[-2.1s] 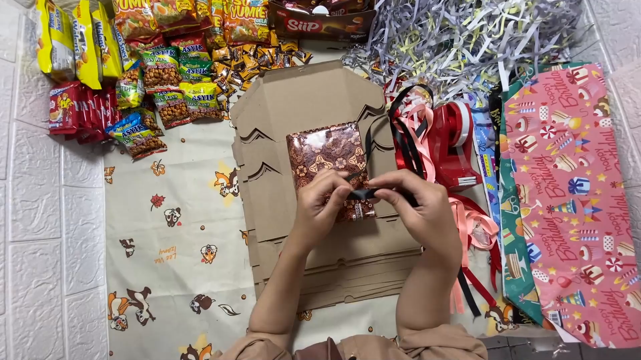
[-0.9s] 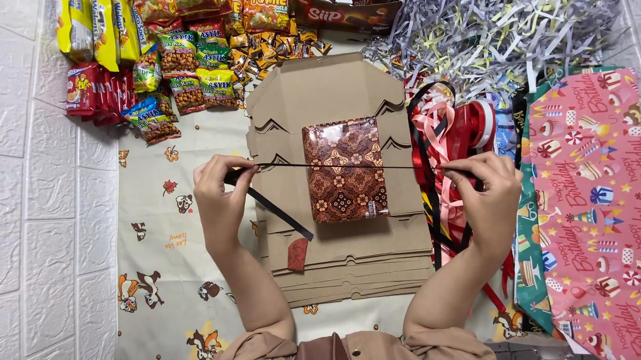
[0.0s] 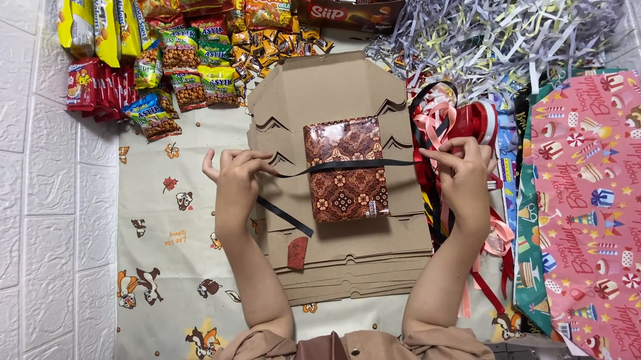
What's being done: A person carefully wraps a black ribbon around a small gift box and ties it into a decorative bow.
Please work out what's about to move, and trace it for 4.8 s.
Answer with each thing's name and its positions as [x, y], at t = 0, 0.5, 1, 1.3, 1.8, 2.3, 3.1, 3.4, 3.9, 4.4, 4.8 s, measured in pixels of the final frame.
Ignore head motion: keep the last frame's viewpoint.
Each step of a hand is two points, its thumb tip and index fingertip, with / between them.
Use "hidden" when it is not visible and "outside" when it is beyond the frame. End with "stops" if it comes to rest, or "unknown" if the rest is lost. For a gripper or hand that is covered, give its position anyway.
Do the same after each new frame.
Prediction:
brown batik-patterned gift box: [347, 170] [347, 170] [347, 170] [347, 174] [351, 209] [350, 239] [350, 239] [350, 239] [350, 239] [353, 239] [354, 199]
black ribbon: [347, 164] [347, 163] [347, 143] [350, 156] [356, 211] [342, 240] [352, 185] [337, 173] [332, 177] [280, 188] [280, 188]
left hand: [257, 162]/[278, 175] [317, 167]/[302, 174] [309, 153]/[311, 160] [315, 160]/[318, 166] [320, 196]/[323, 206] [320, 207]/[326, 202] [254, 175]/[252, 174] [256, 170]/[252, 174] [275, 183]/[271, 168] [321, 242]/[312, 207] [328, 210]/[307, 169]
right hand: [440, 159]/[418, 150] [380, 164]/[389, 155] [402, 149]/[408, 141] [354, 188]/[376, 146] [366, 219]/[393, 176] [386, 205]/[381, 176] [467, 148]/[472, 141] [422, 152]/[424, 149] [411, 164]/[414, 157] [403, 241]/[392, 206] [406, 197]/[398, 164]

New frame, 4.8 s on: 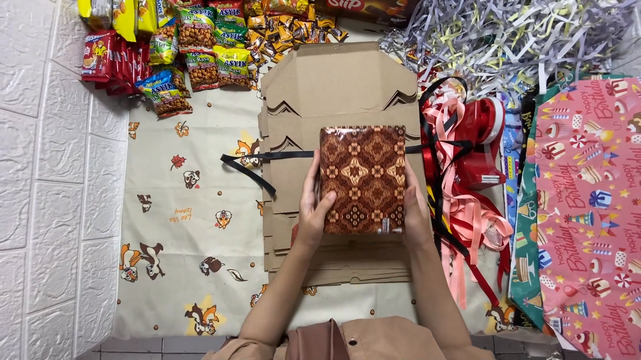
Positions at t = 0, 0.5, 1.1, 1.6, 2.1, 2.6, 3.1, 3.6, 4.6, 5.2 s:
brown batik-patterned gift box: [363, 180] [359, 154] stops
black ribbon: [311, 154] [311, 154] [310, 158] [313, 163] [323, 164] [379, 171] [372, 156] [386, 153] [375, 150] [373, 147]
left hand: [336, 191]/[317, 151] [323, 156]/[315, 132] [265, 162]/[255, 164] [271, 148]/[263, 151] [335, 143]/[334, 134] [373, 153]/[376, 141] [327, 112]/[345, 96] [373, 152]/[368, 144] [344, 113]/[363, 122] [353, 127]/[368, 137]
right hand: [413, 182]/[405, 153] [403, 150]/[400, 129] [442, 153]/[443, 143] [447, 151]/[448, 150] [414, 159]/[406, 148] [378, 165]/[377, 159] [377, 146]/[376, 142] [364, 136]/[362, 129] [376, 205]/[349, 191] [370, 152]/[367, 137]

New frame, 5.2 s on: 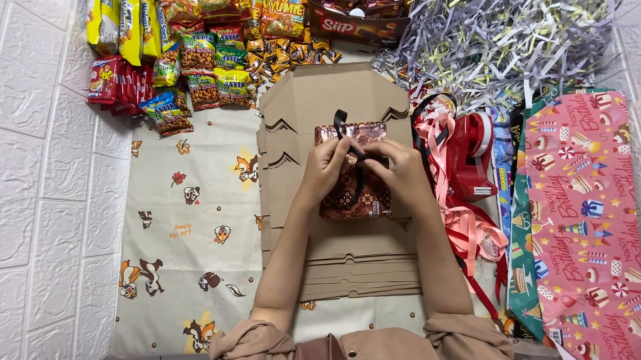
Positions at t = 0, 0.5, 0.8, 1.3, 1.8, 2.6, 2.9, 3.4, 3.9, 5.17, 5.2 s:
black ribbon: [358, 157] [358, 150] [351, 154] [351, 159] [348, 163] [349, 163] [347, 161] [346, 163] [353, 168] [344, 172] [344, 172]
left hand: [346, 139]/[361, 149] [352, 158]/[362, 157] [336, 167]/[345, 174] [335, 186]/[344, 184] [296, 187]/[315, 182] [346, 179]/[343, 177] [342, 175]/[340, 174] [342, 179]/[336, 177] [333, 185]/[324, 159] [334, 189]/[339, 180] [332, 189]/[340, 179]
right hand: [364, 164]/[360, 149] [362, 160]/[352, 129] [388, 134]/[389, 120] [374, 130]/[379, 118] [373, 131]/[377, 120] [344, 132]/[343, 130] [346, 128]/[346, 128] [354, 126]/[352, 125] [387, 129]/[391, 114] [341, 152]/[341, 150] [340, 154]/[340, 152]

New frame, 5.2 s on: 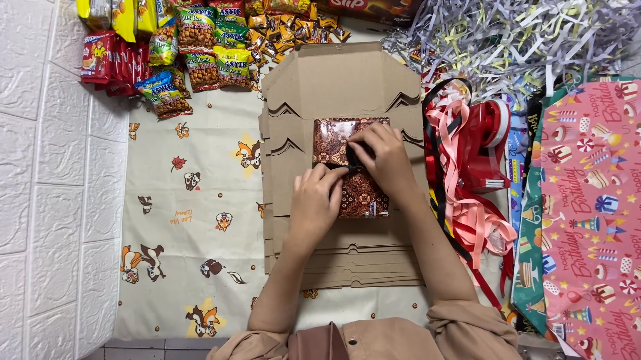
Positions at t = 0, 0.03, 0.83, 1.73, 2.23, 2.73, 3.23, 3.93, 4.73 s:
left hand: [342, 183]/[348, 174] [340, 183]/[349, 173] [355, 171]/[351, 160] [349, 172]/[348, 171] [342, 173]/[341, 173] [351, 183]/[346, 186] [343, 191]/[333, 180] [342, 182]/[338, 180] [355, 165]/[353, 162]
right hand: [351, 144]/[351, 141] [350, 146]/[350, 144] [360, 145]/[361, 140] [356, 160]/[356, 153] [357, 143]/[361, 139] [347, 137]/[355, 138] stops

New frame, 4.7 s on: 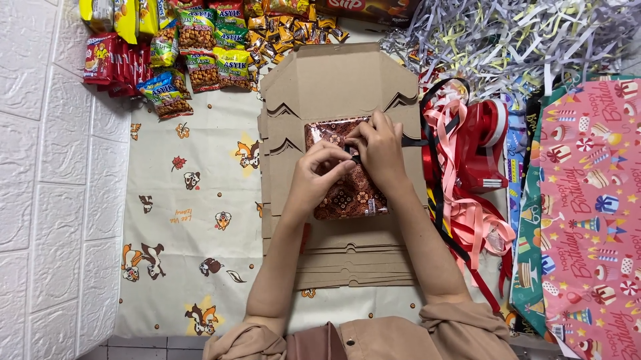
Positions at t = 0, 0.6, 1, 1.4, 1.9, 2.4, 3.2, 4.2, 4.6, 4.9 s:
black ribbon: [355, 157] [347, 141] [352, 147] [354, 146] [350, 150] [357, 155] [359, 152] [349, 149] [349, 144] [349, 143]
left hand: [353, 165]/[352, 161] [344, 141]/[345, 134] [344, 140]/[346, 129] [349, 144]/[353, 135] [344, 142]/[347, 136] [345, 142]/[348, 137] [353, 151]/[357, 147] [337, 145]/[340, 139] stops
right hand: [345, 139]/[354, 138] [349, 140]/[354, 137] [361, 136]/[360, 128] [355, 134]/[360, 131] [359, 151]/[360, 148] [370, 137]/[369, 138] [362, 142]/[364, 133] [355, 144]/[354, 134] [350, 151]/[362, 139] [352, 152]/[358, 139]

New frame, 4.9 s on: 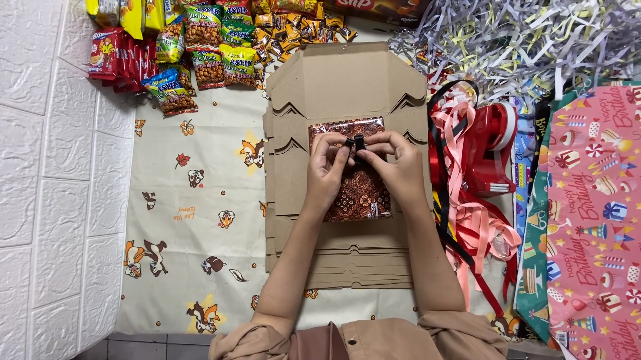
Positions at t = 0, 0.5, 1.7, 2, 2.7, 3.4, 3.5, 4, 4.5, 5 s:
black ribbon: [357, 146] [362, 151] [357, 149] [356, 150] [357, 151] [353, 152] [356, 151] [359, 148] [356, 149] [358, 159]
left hand: [345, 146]/[348, 141] [350, 148]/[353, 139] [357, 151]/[361, 147] [349, 151]/[356, 146] [347, 149]/[360, 144] [352, 149]/[362, 149] [349, 147]/[359, 146] [361, 156]/[364, 149] [362, 154]/[360, 143] [335, 149]/[338, 147]
right hand: [359, 155]/[366, 142] [365, 156]/[365, 147] [360, 157]/[383, 146] [360, 163]/[373, 144] [361, 159]/[362, 160] [358, 153]/[358, 140] [356, 161]/[365, 133] [361, 158]/[371, 139] [363, 157]/[370, 138] [389, 145]/[390, 133]

